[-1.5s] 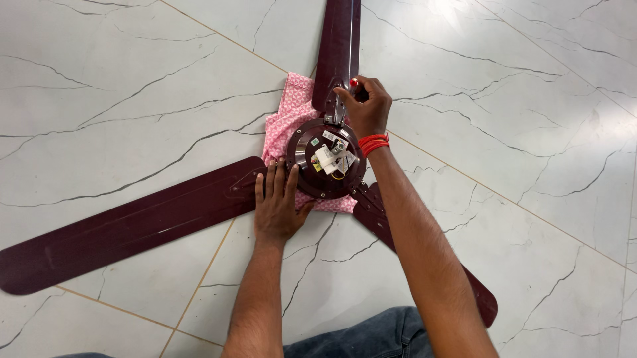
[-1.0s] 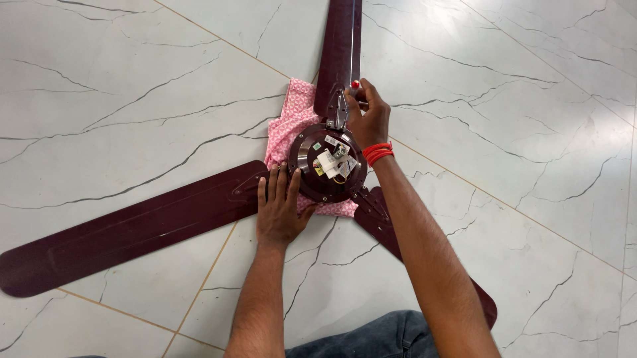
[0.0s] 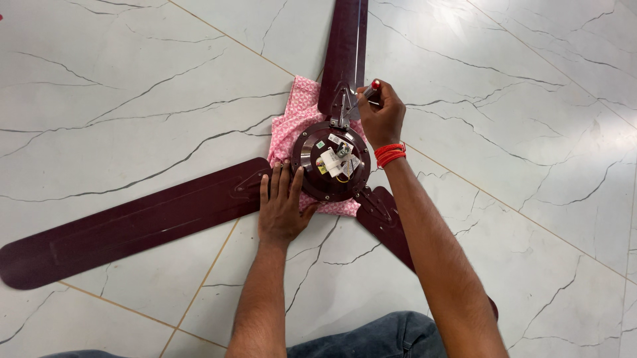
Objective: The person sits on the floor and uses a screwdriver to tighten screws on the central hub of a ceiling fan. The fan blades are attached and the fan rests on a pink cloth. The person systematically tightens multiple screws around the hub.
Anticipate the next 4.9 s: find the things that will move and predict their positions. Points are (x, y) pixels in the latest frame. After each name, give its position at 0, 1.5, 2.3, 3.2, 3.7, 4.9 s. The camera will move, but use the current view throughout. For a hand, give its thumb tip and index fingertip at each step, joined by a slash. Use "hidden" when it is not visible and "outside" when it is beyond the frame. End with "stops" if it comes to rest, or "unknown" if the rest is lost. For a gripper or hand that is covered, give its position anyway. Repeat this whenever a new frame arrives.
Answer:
screwdriver with red cap: (368, 94) (361, 95) (354, 100) (348, 104) (347, 105) hidden
right hand: (361, 95)/(364, 87) (353, 102)/(364, 106) (352, 89)/(370, 109) (343, 104)/(356, 111) (343, 106)/(340, 100) (340, 112)/(347, 100)

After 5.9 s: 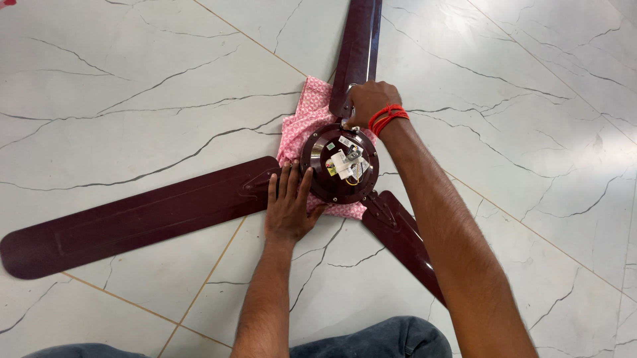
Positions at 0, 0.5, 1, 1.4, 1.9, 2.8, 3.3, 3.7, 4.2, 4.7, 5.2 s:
screwdriver with red cap: hidden hidden hidden hidden hidden hidden (371, 117) (384, 186) (375, 184) stops
left hand: (325, 208)/(309, 167) (325, 209)/(308, 168) (324, 210)/(309, 171) (324, 210)/(309, 170) (324, 210)/(309, 170) (325, 211)/(309, 170) (323, 209)/(306, 169) (313, 205)/(293, 166) stops
right hand: (349, 125)/(362, 113) (344, 119)/(356, 108) (350, 124)/(364, 117) (350, 127)/(356, 112) (346, 122)/(357, 111) (350, 123)/(366, 118) (363, 123)/(378, 127) (381, 183)/(383, 181) (372, 182)/(376, 187) (367, 184)/(371, 187) (367, 183)/(370, 188)

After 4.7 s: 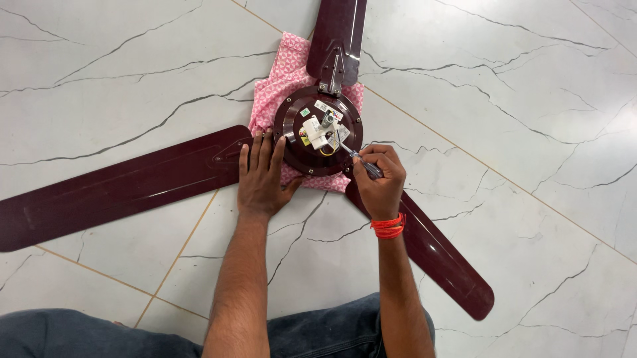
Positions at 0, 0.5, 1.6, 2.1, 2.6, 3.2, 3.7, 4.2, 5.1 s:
screwdriver with red cap: (361, 162) (361, 160) (362, 156) (363, 153) (365, 153) (363, 154) (360, 157) (353, 158) (367, 150)
right hand: (355, 159)/(360, 162) (357, 158)/(360, 163) (367, 151)/(367, 152) (369, 150)/(367, 149) (372, 149)/(368, 150) (361, 158)/(365, 155) (358, 159)/(364, 158) (352, 158)/(356, 157) (365, 153)/(366, 148)

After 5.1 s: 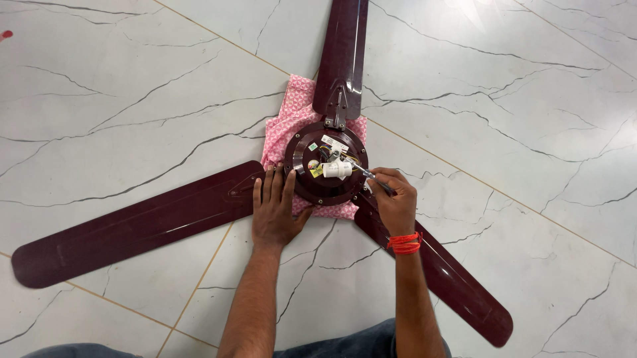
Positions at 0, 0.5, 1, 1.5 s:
screwdriver with red cap: (372, 177) (376, 169) (361, 169) (375, 171)
left hand: (313, 209)/(291, 170) (313, 209)/(291, 171) (328, 207)/(298, 164) (343, 179)/(313, 145)
right hand: (370, 179)/(371, 175) (377, 173)/(377, 170) (358, 174)/(358, 172) (373, 174)/(375, 173)

